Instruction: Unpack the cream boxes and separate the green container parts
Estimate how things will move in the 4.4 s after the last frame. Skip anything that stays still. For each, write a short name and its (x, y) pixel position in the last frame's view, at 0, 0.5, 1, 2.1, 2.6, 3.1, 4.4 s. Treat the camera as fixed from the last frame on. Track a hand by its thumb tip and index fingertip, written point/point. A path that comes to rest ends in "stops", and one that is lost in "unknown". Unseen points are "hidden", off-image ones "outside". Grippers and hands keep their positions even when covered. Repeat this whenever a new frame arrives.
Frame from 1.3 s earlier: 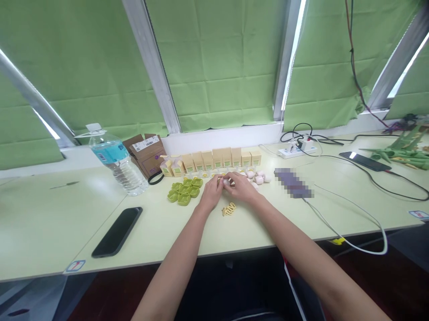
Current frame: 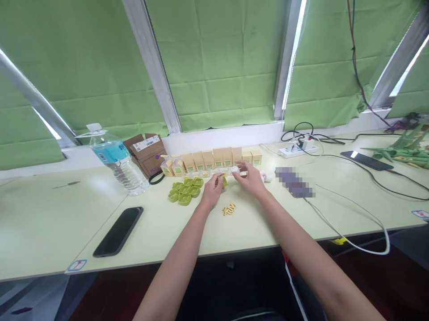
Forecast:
small pale pink cream pod: (235, 169) (259, 177) (263, 184) stops
left hand: (223, 178)/(225, 175) (225, 179)/(227, 177) (226, 180)/(228, 177) (224, 176)/(221, 180) (226, 182)/(225, 176) (223, 181)/(224, 178) (226, 189)/(226, 173)
right hand: (235, 173)/(235, 164) (262, 180)/(256, 175) (266, 188)/(259, 182) (227, 180)/(223, 183) (230, 177)/(226, 175) (230, 178)/(226, 176) (228, 182)/(227, 182)

